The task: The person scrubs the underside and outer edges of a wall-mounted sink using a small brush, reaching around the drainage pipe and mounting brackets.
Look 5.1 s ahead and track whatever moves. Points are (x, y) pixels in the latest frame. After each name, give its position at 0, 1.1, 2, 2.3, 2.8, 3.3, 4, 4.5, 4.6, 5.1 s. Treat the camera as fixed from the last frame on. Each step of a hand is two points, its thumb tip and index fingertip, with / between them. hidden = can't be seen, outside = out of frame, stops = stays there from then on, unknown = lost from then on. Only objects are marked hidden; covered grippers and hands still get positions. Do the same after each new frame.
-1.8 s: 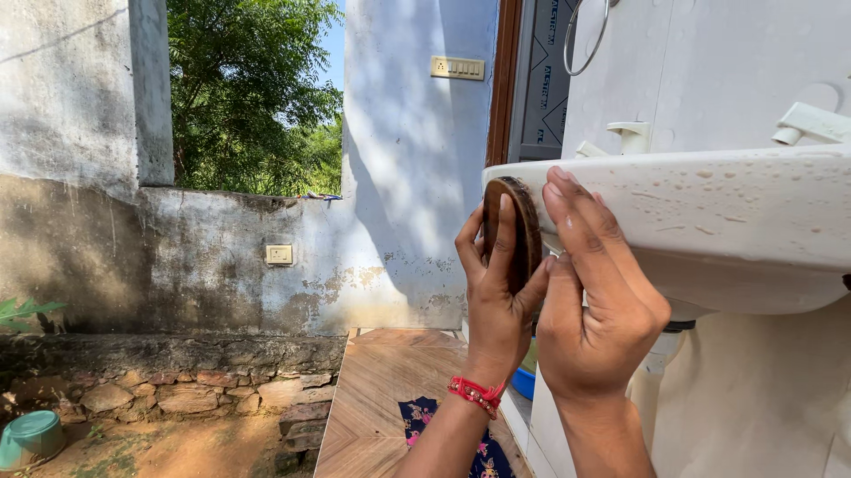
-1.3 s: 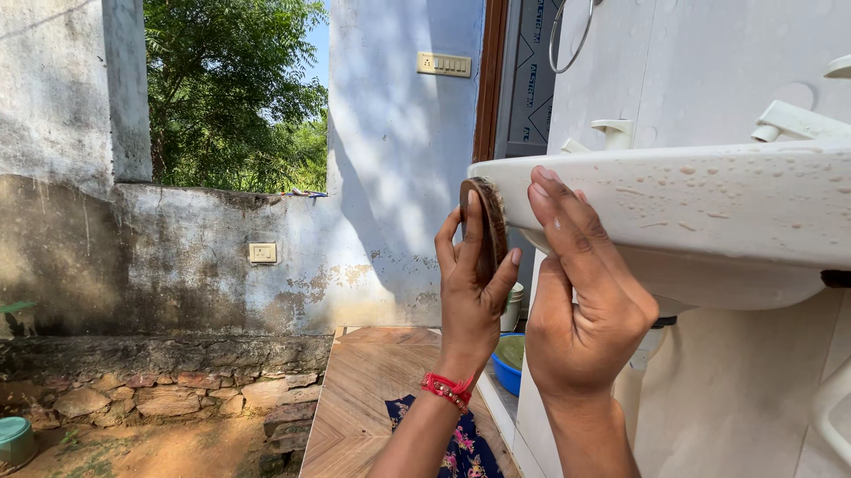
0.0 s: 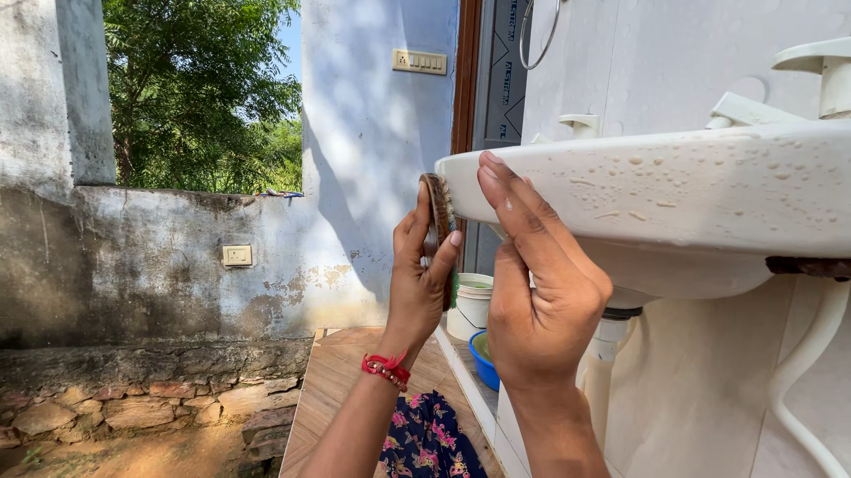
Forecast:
wooden scrub brush with green and blue bristles: (440, 239) (448, 215) (438, 194) (439, 199) (414, 185) (408, 189) (424, 197) (420, 203) (421, 207) (419, 185)
left hand: (457, 237)/(422, 183) (468, 228)/(438, 171) (456, 195)/(425, 151) (465, 213)/(433, 161) (431, 195)/(406, 154) (420, 191)/(402, 161) (440, 205)/(415, 170) (421, 187)/(407, 164) (423, 197)/(409, 171) (412, 199)/(410, 178)
right hand: (514, 238)/(488, 170) (532, 243)/(506, 187) (464, 251)/(500, 152) (445, 240)/(475, 149) (441, 168)/(443, 95) (473, 179)/(468, 168) (482, 193)/(486, 193) (468, 192)/(464, 161) (433, 194)/(417, 139) (392, 239)/(383, 196)

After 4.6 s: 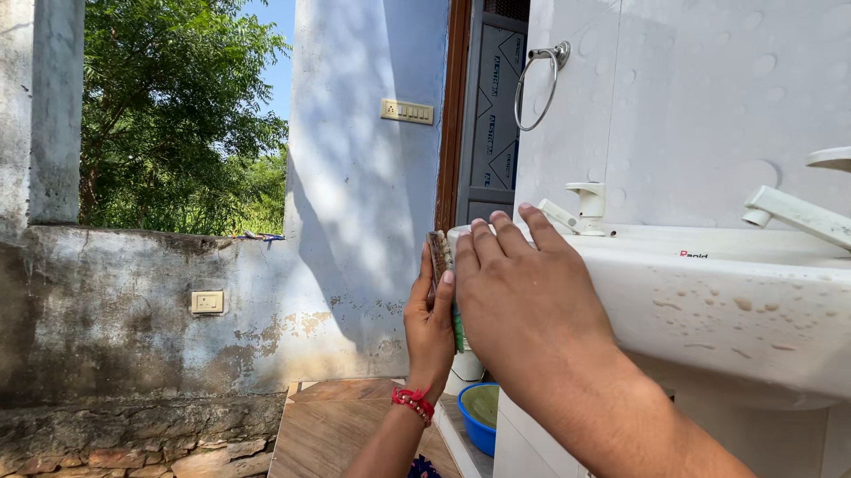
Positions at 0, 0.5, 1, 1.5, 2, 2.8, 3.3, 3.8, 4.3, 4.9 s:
wooden scrub brush with green and blue bristles: (444, 284) (436, 256) (456, 308) (490, 345) (512, 362) (544, 360) (528, 345) (543, 351) (564, 368) (563, 360)
left hand: (449, 276)/(429, 243) (430, 272)/(425, 246) (441, 282)/(426, 263) (456, 317)/(484, 306) (490, 330)/(485, 304) (543, 364)/(504, 319) (518, 333)/(497, 302) (531, 346)/(509, 314) (569, 378)/(524, 330) (572, 369)/(521, 328)
right hand: (484, 291)/(465, 227) (431, 337)/(418, 285) (540, 366)/(523, 334) (527, 352)/(533, 338) (544, 358)/(528, 356) (581, 364)/(542, 345) (559, 352)/(536, 332) (586, 357)/(565, 335) (608, 371)/(572, 346) (609, 362)/(576, 342)

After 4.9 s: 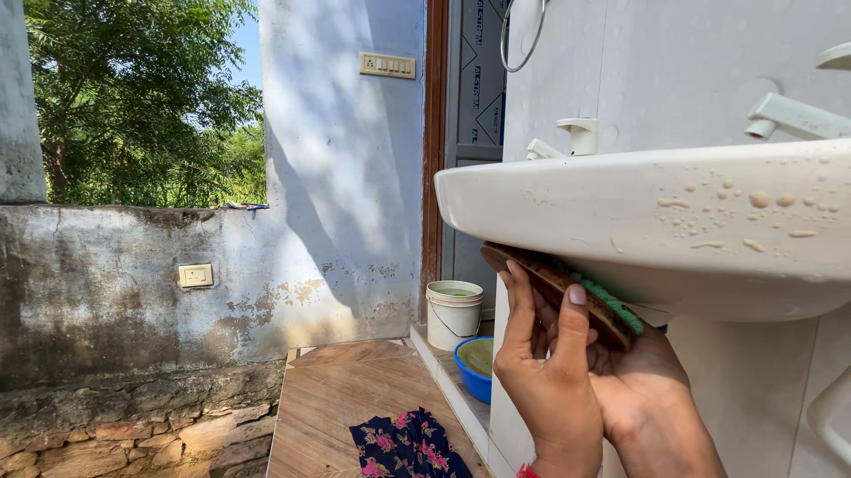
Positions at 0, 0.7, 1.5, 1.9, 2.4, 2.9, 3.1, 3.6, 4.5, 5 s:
wooden scrub brush with green and blue bristles: (564, 292) (586, 303) (643, 315) (651, 319) (738, 340) (663, 327) (680, 329) (837, 363) (791, 357) outside
left hand: (575, 294)/(520, 260) (590, 288)/(540, 255) (672, 322)/(597, 284) (721, 317)/(627, 266) (821, 375)/(672, 301) (688, 305)/(614, 262) (706, 299)/(636, 267) outside/(790, 319) outside/(753, 298) outside
right hand: (610, 293)/(576, 277) (623, 314)/(586, 297) (676, 313)/(629, 288) (685, 307)/(620, 294) (797, 340)/(694, 328) (697, 317)/(625, 304) (724, 326)/(654, 301) outside/(774, 358) (828, 337)/(741, 343) outside/(830, 358)

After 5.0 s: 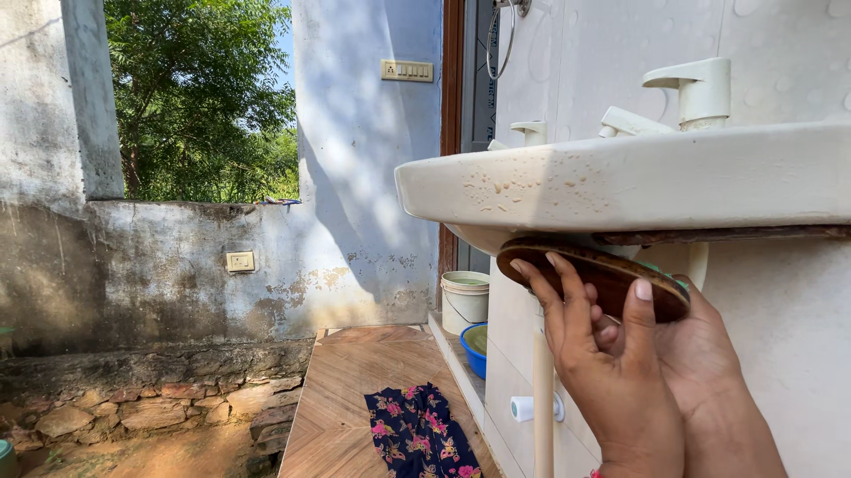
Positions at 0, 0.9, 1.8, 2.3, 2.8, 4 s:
wooden scrub brush with green and blue bristles: (593, 280) (623, 294) (579, 284) (592, 285) (589, 274) (564, 268)
left hand: (643, 283)/(556, 246) (684, 296)/(529, 256) (622, 279)/(505, 242) (579, 295)/(557, 235) (569, 280)/(545, 266) (531, 271)/(517, 260)
right hand: (656, 275)/(605, 285) (687, 292)/(633, 296) (603, 334)/(636, 269) (563, 296)/(666, 266) (551, 289)/(671, 269) (524, 280)/(661, 263)

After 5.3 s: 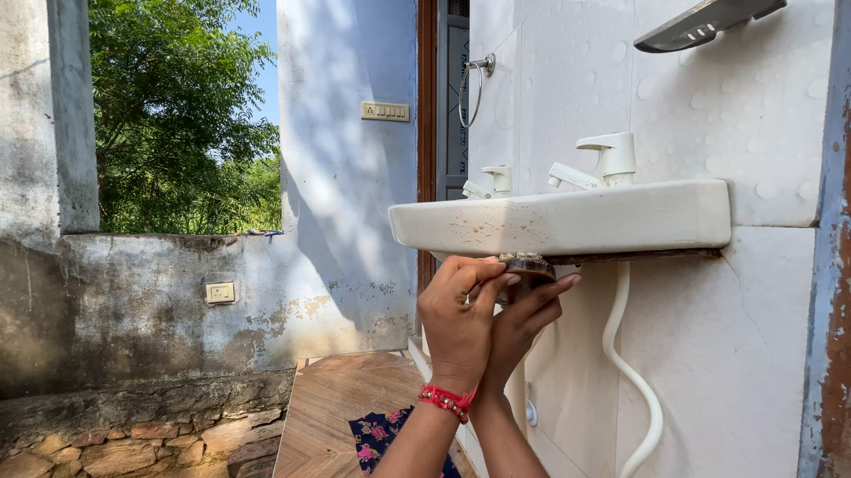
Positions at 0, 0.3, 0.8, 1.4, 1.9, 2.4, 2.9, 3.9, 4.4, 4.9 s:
wooden scrub brush with green and blue bristles: (523, 278) (499, 278) (502, 274) (514, 273) (530, 275) (517, 275) (492, 288) (562, 297) (573, 296) (578, 298)
left hand: (501, 275)/(499, 268) (480, 275)/(470, 265) (479, 269)/(476, 260) (488, 272)/(489, 261) (503, 275)/(507, 263) (491, 276)/(495, 265) (478, 276)/(470, 272) (511, 279)/(506, 273) (505, 271)/(503, 271) (513, 268)/(475, 267)
right hand: (511, 285)/(575, 279) (474, 286)/(552, 270) (473, 279)/(557, 274) (496, 286)/(560, 276) (514, 287)/(559, 269) (491, 289)/(553, 276) (464, 297)/(537, 275) (532, 297)/(589, 283) (567, 285)/(599, 278) (594, 266)/(603, 255)

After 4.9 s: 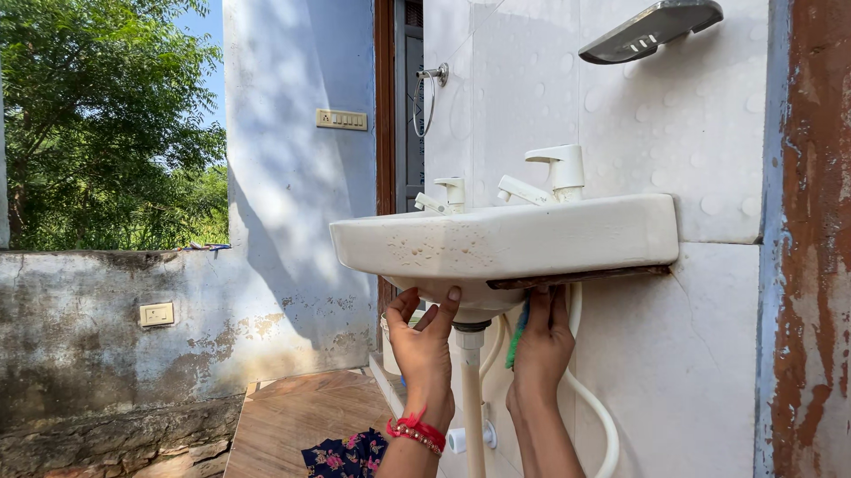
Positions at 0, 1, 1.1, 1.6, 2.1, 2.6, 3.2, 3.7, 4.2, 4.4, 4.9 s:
wooden scrub brush with green and blue bristles: (527, 323) (542, 327) (546, 327) (555, 319) (543, 328) (521, 337) (533, 333) (540, 324) (530, 325) (518, 328) (518, 327)
left hand: (456, 292)/(417, 290) (516, 298)/(433, 277) (512, 296)/(436, 282) (497, 300)/(458, 298) (473, 301)/(460, 306) (459, 301)/(454, 301) (469, 302)/(459, 302) (464, 302)/(455, 307) (429, 305)/(451, 309) (418, 305)/(455, 302) (414, 303)/(448, 298)
right hand: (542, 288)/(552, 274) (552, 311)/(558, 297) (550, 316)/(557, 302) (558, 300)/(565, 284) (566, 300)/(548, 294) (542, 316)/(529, 312) (551, 309)/(548, 302) (562, 287)/(552, 277) (530, 311)/(552, 298) (495, 325)/(544, 303) (500, 320)/(551, 297)

